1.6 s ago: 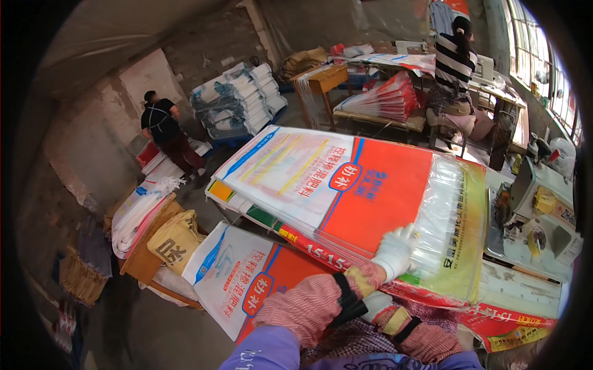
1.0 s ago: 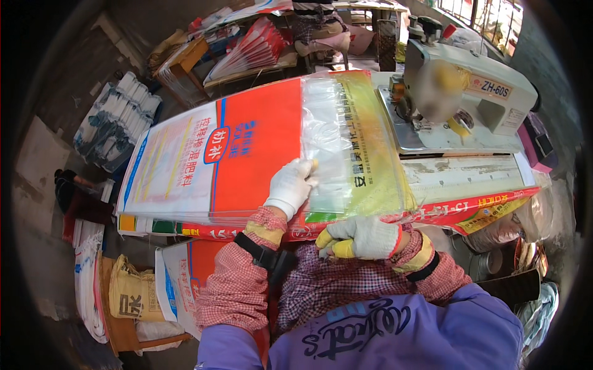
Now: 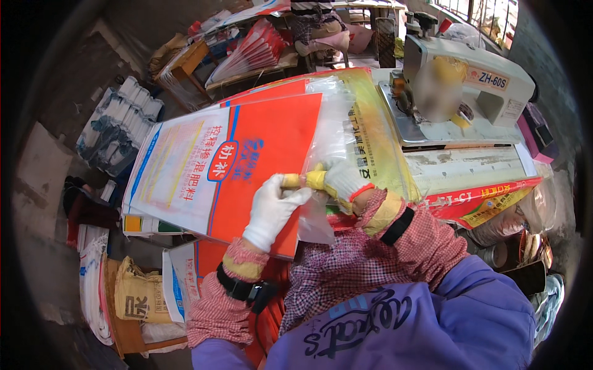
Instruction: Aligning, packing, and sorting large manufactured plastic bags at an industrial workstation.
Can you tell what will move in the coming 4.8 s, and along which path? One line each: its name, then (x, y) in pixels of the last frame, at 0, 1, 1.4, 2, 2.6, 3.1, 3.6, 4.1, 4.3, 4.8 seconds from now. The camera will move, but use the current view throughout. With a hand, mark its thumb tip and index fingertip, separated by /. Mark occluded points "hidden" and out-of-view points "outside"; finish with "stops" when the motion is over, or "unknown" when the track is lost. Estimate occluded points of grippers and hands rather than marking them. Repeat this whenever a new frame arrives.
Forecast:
red and white printed plastic bag with clear liner: (230, 166) (230, 174) (230, 197) (227, 214) (247, 178) (279, 177) (301, 178) (289, 181) (336, 189) (349, 189)
left hand: (304, 189)/(301, 188) (157, 211)/(151, 214) (307, 272)/(302, 266) (289, 149)/(292, 143) outside (357, 27)/(345, 27) (362, 34)/(354, 35) (350, 28)/(341, 24) (366, 83)/(365, 81) (379, 100)/(380, 100)
right hand: (304, 174)/(311, 181) (312, 117)/(311, 125) (293, 131)/(286, 139) (263, 213)/(261, 180) (299, 266)/(282, 256) (407, 179)/(413, 163) (397, 197)/(394, 185) (368, 188)/(375, 168) (434, 212)/(430, 210) (440, 227)/(438, 227)

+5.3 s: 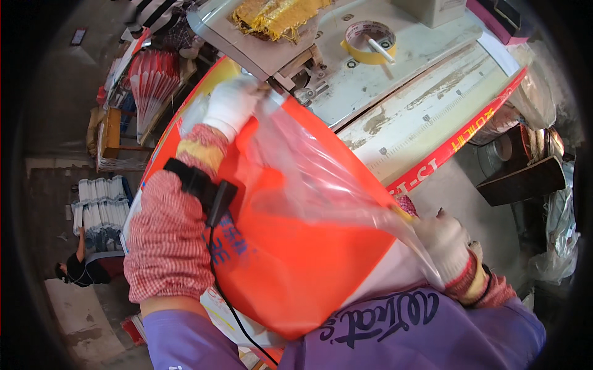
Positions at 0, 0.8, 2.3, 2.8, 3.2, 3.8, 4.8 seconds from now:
red and white printed plastic bag with clear liner: (264, 236) (219, 132) (218, 145) (197, 140) (197, 172) (212, 172) (170, 150)
left hand: (259, 93)/(260, 87) (369, 247)/(395, 209) (342, 292)/(329, 283) (339, 286)/(323, 271) (345, 319)/(334, 312) (384, 286)/(384, 278) (296, 156)/(292, 153)
right hand: (403, 233)/(394, 212) (309, 138)/(298, 126) (310, 132)/(318, 136) (272, 141)/(284, 140) (255, 161)/(266, 153) (324, 154)/(310, 157) (294, 143)/(283, 132)

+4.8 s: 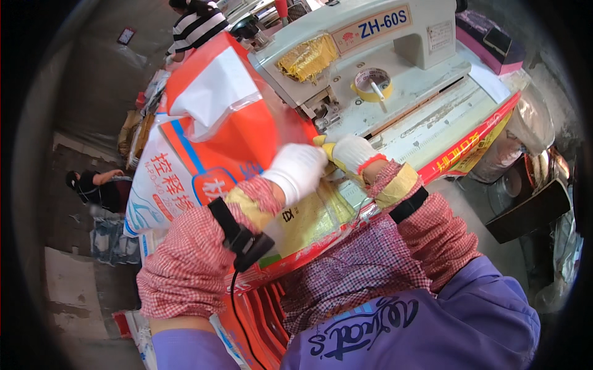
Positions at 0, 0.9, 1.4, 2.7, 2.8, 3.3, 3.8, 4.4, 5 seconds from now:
red and white printed plastic bag with clear liner: (218, 148) (173, 195) (214, 203) (204, 281) (204, 281) (200, 341) (249, 338) stops
left hand: (312, 169)/(309, 167) (161, 232)/(120, 199) (210, 257)/(210, 250) (247, 341)/(257, 330) (254, 337)/(254, 327) outside (304, 365)/(309, 363) (301, 365)/(304, 364) outside
right hand: (311, 157)/(304, 151) (239, 203)/(240, 198) (289, 229)/(284, 226) (241, 202)/(229, 190) (284, 197)/(267, 187) (208, 273)/(204, 272) (267, 279)/(266, 276) (274, 255)/(264, 259) (295, 254)/(282, 259)

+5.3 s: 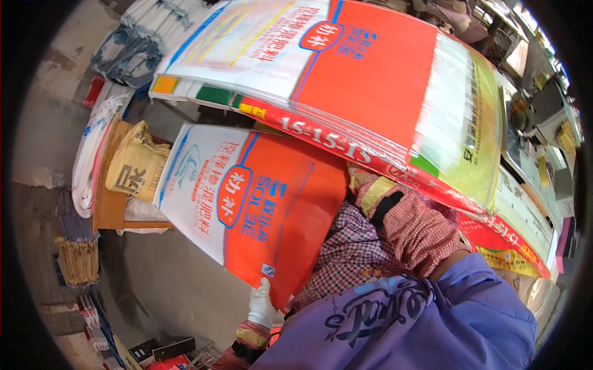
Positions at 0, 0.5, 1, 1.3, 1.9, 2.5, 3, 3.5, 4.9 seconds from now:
red and white printed plastic bag with clear liner: (248, 202) (241, 198) (217, 177) stops
red and white printed plastic bag with clear liner: (320, 55) (320, 55) (320, 55) (320, 55) (330, 48) (318, 58) (320, 60) (318, 67) (324, 76)
left hand: (265, 279)/(270, 277) (266, 277)/(255, 281) (416, 160)/(401, 146) (440, 131)/(438, 107) (420, 141)/(426, 132) (428, 121)/(414, 106) (409, 71)/(402, 68) (421, 74)/(406, 73) (453, 154)/(449, 146)
right hand: (351, 181)/(349, 165) (332, 176)/(331, 163) (335, 174)/(332, 161) (356, 202)/(346, 189) (474, 131)/(455, 132) (421, 95)/(419, 98) (442, 92)/(440, 107) (439, 97)/(442, 108) (428, 82)/(409, 67)

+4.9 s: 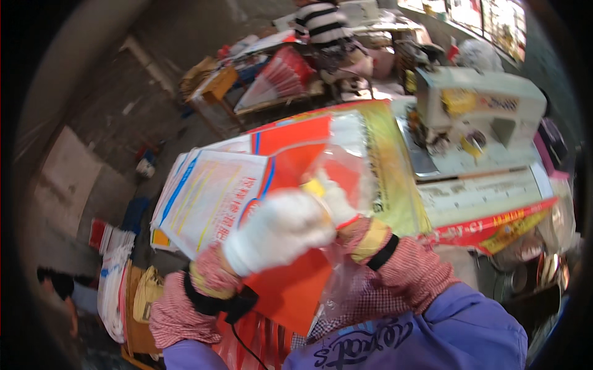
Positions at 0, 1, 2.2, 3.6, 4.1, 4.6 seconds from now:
red and white printed plastic bag with clear liner: (259, 208) (258, 195) (307, 209) (348, 221) (348, 200) (353, 136)
left hand: (318, 236)/(312, 233) (279, 62)/(272, 63) (355, 61)/(357, 52) (387, 138)/(390, 136) (378, 96)/(380, 96) (463, 209)/(476, 190)
right hand: (316, 179)/(300, 177) (275, 274)/(270, 262) (397, 209)/(393, 209) (443, 257)/(445, 241) (431, 203)/(432, 208) (421, 172)/(419, 171)

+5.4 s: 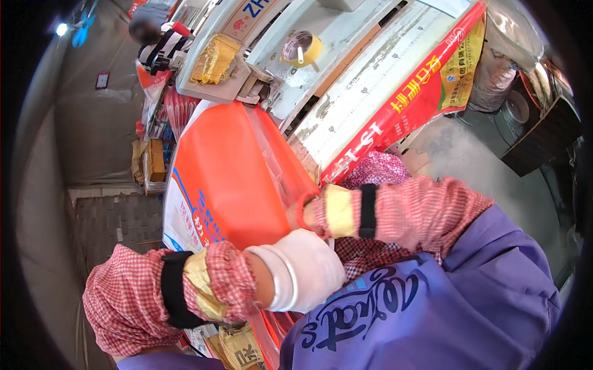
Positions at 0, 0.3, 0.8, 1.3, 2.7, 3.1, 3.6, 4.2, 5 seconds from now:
red and white printed plastic bag with clear liner: (227, 180) (228, 184) (209, 177) (199, 168) (197, 143) (210, 177) (215, 169) (195, 158) (164, 213)
left hand: (313, 290)/(305, 288) (312, 294)/(304, 291) (247, 273)/(242, 268) (250, 241)/(246, 239) (280, 213)/(266, 207) (313, 249)/(307, 250) (224, 208)/(220, 188) (273, 155)/(272, 155) (205, 242)/(178, 226)
right hand: (287, 205)/(280, 202) (279, 150)/(286, 145) (267, 147)/(271, 146) (266, 147)/(270, 147) (301, 109)/(304, 114) (276, 127)/(278, 139) (303, 148)/(304, 147) (274, 143)/(273, 131) (216, 168)/(218, 169)

